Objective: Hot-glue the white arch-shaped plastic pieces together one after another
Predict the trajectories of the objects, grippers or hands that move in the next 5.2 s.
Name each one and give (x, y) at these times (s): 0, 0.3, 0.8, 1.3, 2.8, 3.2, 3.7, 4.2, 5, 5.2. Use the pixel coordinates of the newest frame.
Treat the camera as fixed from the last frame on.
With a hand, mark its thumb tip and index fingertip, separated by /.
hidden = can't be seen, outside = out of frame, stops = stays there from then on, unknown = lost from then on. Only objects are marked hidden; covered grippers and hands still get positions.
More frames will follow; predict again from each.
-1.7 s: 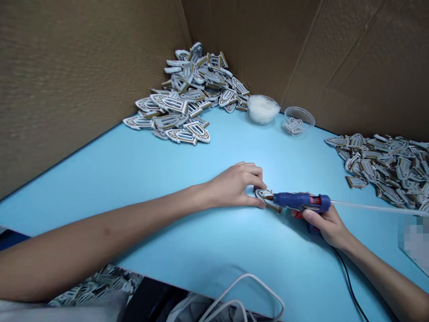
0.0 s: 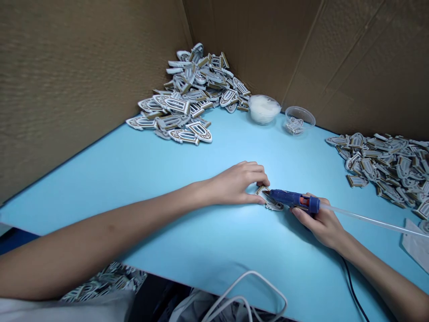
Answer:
blue hot glue gun: (296, 199) (295, 199) (295, 199) (314, 196) (311, 184) (317, 188) stops
white arch-shaped plastic piece: (200, 131) (200, 131) (200, 131) (200, 131) hidden (215, 130) (233, 163) (245, 177) (253, 181) (255, 182)
right hand: (291, 207)/(297, 218) (292, 205)/(301, 219) (292, 206)/(303, 220) (303, 206)/(295, 207) (296, 177)/(288, 176) (279, 141)/(273, 138) (281, 148)/(271, 147) (275, 152)/(279, 149) (282, 153)/(272, 150) (282, 152)/(272, 151)

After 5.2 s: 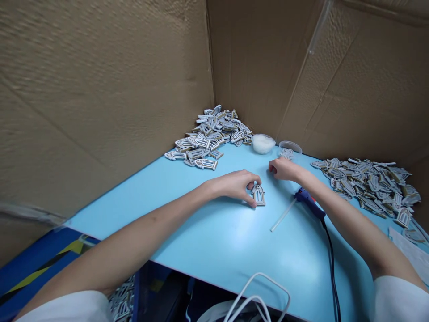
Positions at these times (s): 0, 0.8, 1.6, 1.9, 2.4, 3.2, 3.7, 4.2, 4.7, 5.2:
blue hot glue gun: (305, 197) (305, 197) (305, 197) (305, 197) (301, 196) (295, 195) (290, 196) stops
white arch-shaped plastic piece: (259, 195) (259, 195) (261, 196) (262, 197) (263, 196) (270, 198) stops
left hand: (254, 208)/(259, 188) (255, 209)/(259, 189) (259, 212)/(255, 194) (264, 211)/(254, 195) (259, 207)/(267, 189) (266, 209)/(266, 197) stops
right hand: (278, 174)/(270, 173) (276, 175)/(266, 173) (264, 191)/(264, 192) (265, 195)/(262, 196) (283, 195)/(286, 191) (293, 202)/(293, 212) (289, 203)/(292, 215) (288, 202)/(296, 215) (288, 202)/(297, 216) (289, 203)/(291, 214)

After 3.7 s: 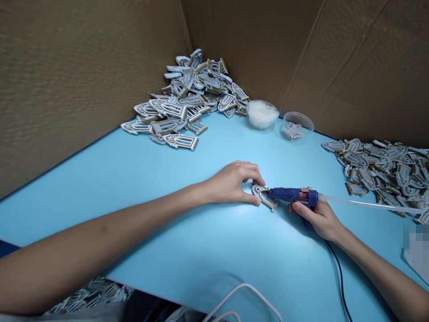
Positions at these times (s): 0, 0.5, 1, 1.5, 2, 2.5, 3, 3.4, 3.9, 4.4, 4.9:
blue hot glue gun: (294, 195) (293, 195) (293, 195) (292, 194) (318, 180) (308, 199) (293, 203) (293, 203) (293, 203) (325, 201) (290, 189)
white arch-shaped plastic piece: (265, 197) (265, 197) (265, 197) (264, 196) (269, 204) (265, 205) (269, 203) (269, 203) (269, 203) (271, 203) (274, 194)
left hand: (261, 205)/(263, 189) (261, 206)/(264, 189) (261, 206)/(264, 190) (260, 205)/(262, 189) (264, 200)/(273, 183) (257, 203)/(269, 195) (261, 202)/(264, 194) (262, 202)/(265, 194) (261, 202)/(265, 194) (261, 203)/(266, 195) (264, 199)/(267, 191)
right hand: (290, 202)/(293, 213) (290, 201)/(299, 216) (290, 201)/(299, 216) (291, 204)/(292, 214) (317, 186)/(305, 194) (306, 208)/(301, 213) (289, 212)/(299, 222) (289, 211)/(296, 221) (289, 211)/(295, 221) (314, 217)/(303, 212) (297, 209)/(300, 194)

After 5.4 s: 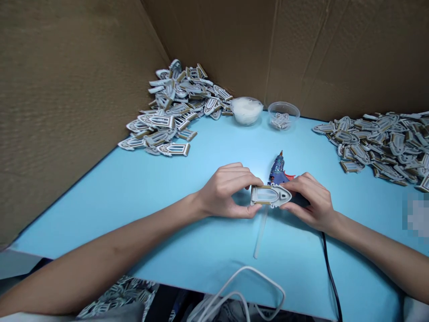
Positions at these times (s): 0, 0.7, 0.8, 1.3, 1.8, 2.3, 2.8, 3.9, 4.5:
blue hot glue gun: (279, 174) (279, 174) (279, 174) (279, 174) (279, 174) (279, 174) (279, 174) (279, 174) (289, 170)
white arch-shaped plastic piece: (270, 195) (279, 155) (300, 141) hidden hidden hidden hidden hidden hidden
white arch-shaped plastic piece: (186, 134) (186, 134) (186, 134) (186, 134) (213, 149) (241, 164) (252, 186) (255, 190) (255, 190)
left hand: (264, 203)/(264, 191) (279, 153)/(271, 155) (301, 141)/(290, 142) (252, 136)/(256, 129) (215, 152)/(225, 154) (245, 172)/(237, 165) (255, 200)/(264, 177) (251, 204)/(267, 156) (249, 198)/(260, 189)
right hand: (279, 208)/(279, 191) (284, 181)/(285, 174) (287, 178)/(287, 173) (291, 177)/(289, 174) (266, 116)/(259, 111) (249, 99)/(246, 106) (262, 184)/(258, 188) (257, 186)/(250, 187) (288, 178)/(288, 178)

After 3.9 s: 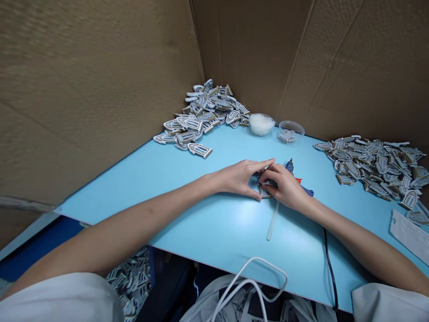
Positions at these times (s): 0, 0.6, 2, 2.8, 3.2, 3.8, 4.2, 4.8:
blue hot glue gun: (291, 172) (293, 175) (291, 185) (291, 185) (290, 185) (307, 173) (315, 169) (293, 185)
left hand: (260, 200)/(278, 160) (260, 194)/(269, 188) (264, 193)/(268, 186) (264, 193)/(268, 186) (264, 193)/(267, 186) (265, 195)/(266, 187) (259, 187)/(272, 183) (263, 190)/(266, 183)
right hand: (266, 185)/(261, 185) (293, 180)/(292, 182) (286, 190)/(290, 199) (286, 190)/(288, 200) (286, 190)/(291, 201) (306, 177)/(294, 188) (311, 171)/(304, 182) (288, 188)/(291, 201)

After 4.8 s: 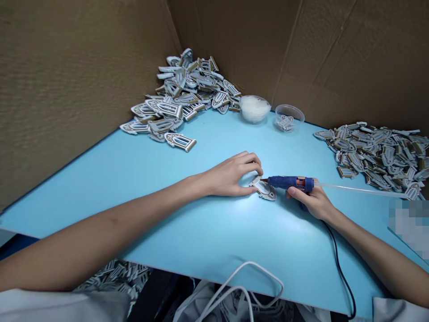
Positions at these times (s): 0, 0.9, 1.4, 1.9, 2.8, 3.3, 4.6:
blue hot glue gun: (291, 182) (288, 184) (288, 184) (288, 184) (298, 172) stops
white arch-shaped plastic piece: (263, 189) (264, 188) (264, 188) (265, 188) (271, 193) (271, 196) hidden
left hand: (256, 188)/(260, 179) (259, 189)/(261, 179) (260, 189)/(261, 179) (260, 190)/(261, 180) (264, 196)/(266, 188) (267, 201)/(265, 191) (271, 138)/(272, 114)
right hand: (284, 187)/(287, 199) (280, 188)/(288, 202) (279, 188)/(293, 204) (280, 189)/(288, 201) (279, 204)/(280, 187) (280, 205)/(280, 192) (287, 185)/(290, 192)

